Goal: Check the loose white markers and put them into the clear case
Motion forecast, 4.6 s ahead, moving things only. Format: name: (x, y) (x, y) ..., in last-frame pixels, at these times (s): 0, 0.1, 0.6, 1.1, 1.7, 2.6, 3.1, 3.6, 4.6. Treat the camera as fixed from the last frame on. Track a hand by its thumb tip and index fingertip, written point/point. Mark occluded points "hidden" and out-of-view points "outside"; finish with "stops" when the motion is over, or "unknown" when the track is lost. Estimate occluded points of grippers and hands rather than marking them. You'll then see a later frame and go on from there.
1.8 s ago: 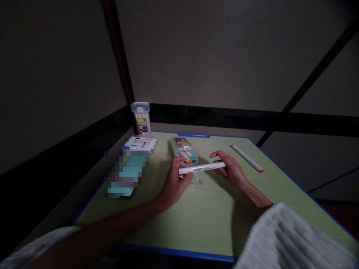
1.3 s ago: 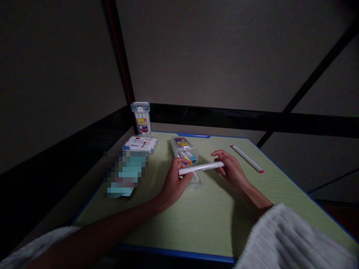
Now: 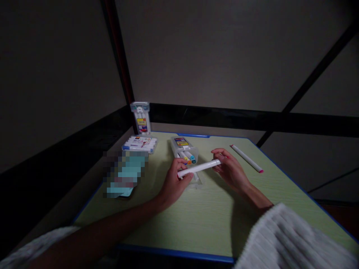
white marker with red ends: (199, 168) (199, 169) (199, 171) (199, 170) (200, 170) (209, 171) (208, 177) (205, 181) (198, 164)
left hand: (192, 174)/(188, 165) (193, 173)/(188, 165) (186, 162)/(190, 171) (189, 166)/(188, 167) (191, 168)/(188, 166) (205, 185)/(197, 180) (207, 183)/(199, 188) (198, 171)/(193, 172) (187, 164)/(185, 165)
right hand: (218, 155)/(213, 154) (217, 157)/(213, 154) (215, 157)/(211, 157) (216, 157)/(211, 158) (216, 157)/(212, 157) (206, 173)/(202, 169) (207, 172)/(202, 178) (204, 180)/(202, 188) (219, 151)/(215, 160)

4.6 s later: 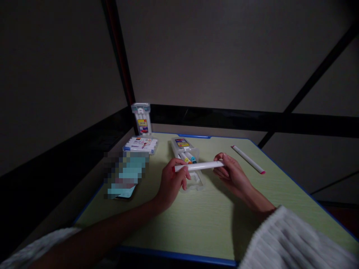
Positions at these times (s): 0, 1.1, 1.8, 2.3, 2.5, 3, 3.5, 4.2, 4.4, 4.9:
left hand: (188, 166)/(186, 167) (184, 160)/(190, 170) (186, 163)/(191, 170) (190, 168)/(192, 176) (191, 169)/(194, 170) (193, 174)/(199, 168) (194, 174)/(196, 164) (195, 175)/(195, 166) (197, 176)/(197, 167) (187, 163)/(194, 176)

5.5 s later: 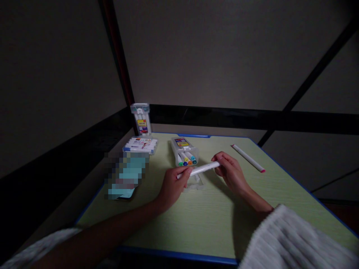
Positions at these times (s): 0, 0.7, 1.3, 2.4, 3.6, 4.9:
left hand: (191, 170)/(196, 170) (194, 174)/(195, 166) (189, 166)/(195, 174) (187, 166)/(189, 171) (189, 168)/(185, 166) (191, 173)/(186, 167)

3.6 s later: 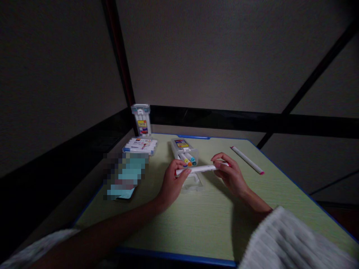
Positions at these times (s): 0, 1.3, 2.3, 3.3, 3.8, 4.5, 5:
left hand: (189, 169)/(185, 167) (191, 174)/(186, 168) (182, 163)/(187, 171) (189, 168)/(185, 165) (189, 172)/(184, 165) (192, 177)/(186, 166) (192, 179)/(187, 167)
right hand: (214, 163)/(213, 162) (216, 157)/(214, 163) (215, 160)/(212, 162) (217, 159)/(214, 162) (216, 160)/(215, 162) (216, 158)/(215, 162) (217, 156)/(215, 161)

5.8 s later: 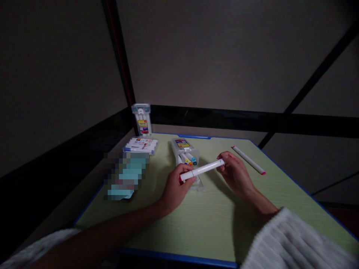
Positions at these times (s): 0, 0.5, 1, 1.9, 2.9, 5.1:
white marker with red ends: (203, 170) (204, 171) (209, 169) (224, 157) (195, 162) (184, 159)
left hand: (195, 178)/(193, 174) (194, 174)/(192, 176) (196, 174)/(192, 176) (192, 173)/(193, 180) (193, 172)/(193, 181) (191, 176)/(191, 184)
right hand: (222, 155)/(221, 161) (223, 156)/(221, 161) (235, 151)/(220, 159) (258, 147)/(240, 152) (206, 170)/(198, 166) unknown

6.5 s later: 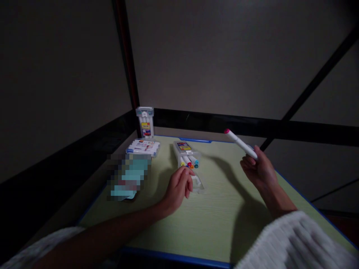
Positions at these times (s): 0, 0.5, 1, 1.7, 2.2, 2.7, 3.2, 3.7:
white marker with pink ends: (245, 146) (213, 169) (209, 174) stops
left hand: (190, 169)/(194, 177) (190, 165)/(193, 170) (189, 165)/(193, 175) (193, 167)/(193, 176) (194, 168)/(193, 172) (194, 170)/(192, 169) (192, 167)/(193, 169) (191, 165)/(194, 175)
right hand: (253, 147)/(256, 157) (222, 159)/(230, 171) (216, 164)/(220, 175) (226, 155)/(220, 170) (227, 155)/(219, 169) (227, 155)/(220, 169) (222, 159)/(218, 167) (222, 159)/(216, 165)

